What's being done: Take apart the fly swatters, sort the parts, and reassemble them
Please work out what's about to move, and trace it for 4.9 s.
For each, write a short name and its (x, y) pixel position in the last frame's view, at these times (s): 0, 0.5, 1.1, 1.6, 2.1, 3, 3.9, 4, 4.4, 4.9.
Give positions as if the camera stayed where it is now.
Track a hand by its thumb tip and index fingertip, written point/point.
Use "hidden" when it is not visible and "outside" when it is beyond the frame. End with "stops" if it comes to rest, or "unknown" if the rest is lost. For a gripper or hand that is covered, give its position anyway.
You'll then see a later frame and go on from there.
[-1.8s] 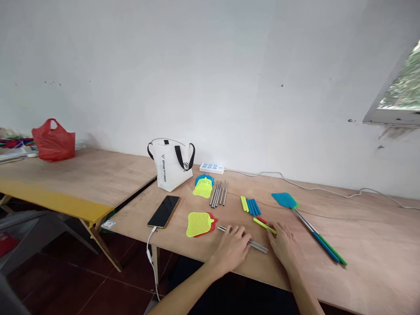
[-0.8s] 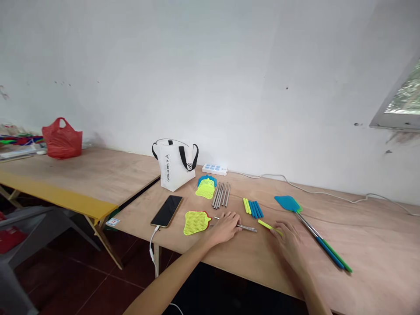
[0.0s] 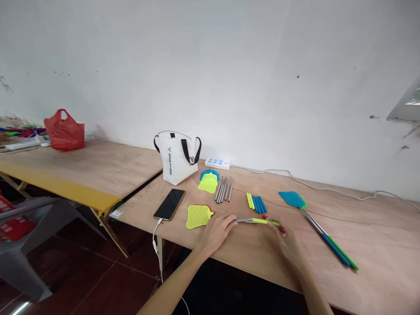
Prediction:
metal telescopic rod: (240, 220) (238, 224) (222, 215) (222, 215) (222, 215) (222, 215) (234, 219) (235, 218) (231, 214) (231, 214)
metal telescopic rod: (240, 222) (243, 231) (247, 241) (239, 222) (242, 226) (236, 227) (236, 224) (235, 223) (235, 223) (229, 219)
yellow handle grip: (265, 221) (256, 226) (250, 234) (250, 234) (250, 234) (250, 234) (249, 224) (250, 222) (254, 220) (254, 220)
red handle grip: (277, 226) (277, 226) (272, 221) (265, 221) (259, 227) (251, 231) (253, 230) (254, 228) stops
left hand: (236, 223)/(237, 221) (239, 226)/(242, 224) (246, 245)/(241, 240) (236, 223)/(236, 223) (239, 227)/(243, 228) (239, 230)/(242, 227) (232, 225)/(238, 225) (229, 223)/(236, 223) (226, 220)/(234, 216) (221, 216)/(220, 213)
right hand: (271, 224)/(266, 219) (257, 226)/(254, 225) (274, 226)/(270, 219) (272, 225)/(262, 218) (265, 228)/(254, 226) (251, 235)/(244, 230) (257, 232)/(255, 232) (259, 230)/(255, 229) (264, 229)/(258, 224) (267, 231)/(263, 223)

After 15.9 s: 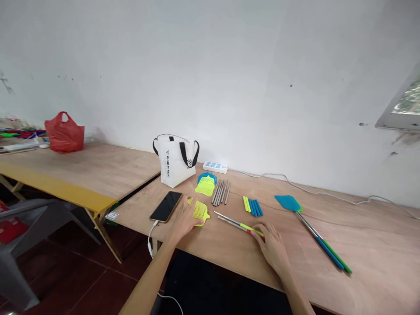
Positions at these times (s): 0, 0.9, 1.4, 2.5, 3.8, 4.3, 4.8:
yellow swatter head: (198, 211) (205, 200) (205, 199) (215, 210) (205, 207) (205, 214) (203, 225)
red swatter head: (200, 219) (200, 219) (200, 219) (200, 219) (200, 219) (200, 219) (192, 213)
metal telescopic rod: (228, 218) (241, 204) (237, 209) (246, 224) (231, 218) (233, 223) (235, 226)
metal telescopic rod: (231, 224) (231, 224) (231, 224) (231, 224) (227, 270) (233, 255) (235, 236)
yellow handle grip: (251, 229) (261, 221) (258, 222) (280, 240) (255, 227) stops
red handle grip: (251, 234) (251, 234) (251, 234) (251, 234) (275, 257) (278, 261) (282, 265)
left hand: (202, 221)/(199, 198) (209, 201)/(206, 195) (209, 199)/(207, 194) (220, 207)/(218, 203) (209, 202)/(206, 201) (205, 227)/(206, 204) (190, 214)/(190, 207)
right hand: (253, 231)/(252, 230) (264, 228)/(258, 221) (263, 228)/(255, 222) (252, 229)/(253, 231) (231, 262)/(234, 251) (232, 255)/(235, 254) (241, 237)/(241, 239)

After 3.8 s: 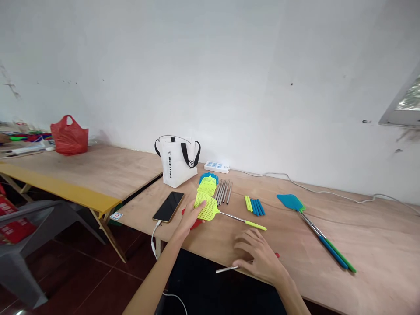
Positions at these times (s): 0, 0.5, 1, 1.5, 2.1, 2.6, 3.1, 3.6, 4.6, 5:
red swatter head: (195, 221) (195, 221) (193, 212) (187, 195) (209, 210) (217, 215) (223, 218) (223, 219) (203, 202) (209, 223)
metal telescopic rod: (229, 268) (235, 253) (237, 234) (242, 229) (253, 226) (248, 230) (252, 233) (252, 237) (239, 212) (243, 228)
red handle grip: (276, 255) (280, 259) (284, 263) (284, 260) (294, 263) (291, 270) (312, 263) (298, 264) (273, 222) (273, 233)
left hand: (210, 201)/(208, 201) (207, 227)/(208, 204) (192, 214)/(192, 207) (190, 197)/(187, 190) (215, 199)/(215, 196) (223, 205)/(223, 203) (229, 214)/(227, 207) (229, 216)/(226, 212) (204, 194)/(204, 192) (214, 222)/(204, 228)
right hand: (233, 261)/(236, 250) (234, 254)/(237, 253) (243, 236)/(243, 238) (248, 233)/(244, 232) (255, 231)/(248, 221) (249, 236)/(241, 226) (261, 238)/(248, 231) (250, 238)/(240, 233) (281, 227)/(277, 223) (280, 237)/(280, 238)

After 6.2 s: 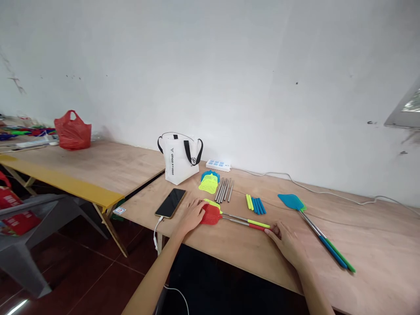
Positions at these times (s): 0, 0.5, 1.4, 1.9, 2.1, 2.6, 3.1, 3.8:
red swatter head: (210, 214) (210, 216) (210, 216) (210, 216) (210, 216) (210, 216) (210, 216) (201, 215)
metal telescopic rod: (236, 220) (235, 225) (235, 224) (235, 224) (235, 224) (235, 224) (234, 224) (242, 227)
left hand: (203, 209)/(209, 205) (206, 207)/(209, 206) (206, 208)/(209, 206) (206, 208)/(209, 206) (206, 208)/(209, 207) (207, 208)/(209, 206) (210, 207)/(214, 204) (236, 226)/(230, 229)
right hand: (266, 229)/(272, 235) (265, 230)/(272, 238) (267, 228)/(271, 238) (266, 228)/(271, 237) (266, 228)/(271, 238) (267, 228)/(270, 238) (265, 232)/(267, 235) (257, 231)/(251, 227)

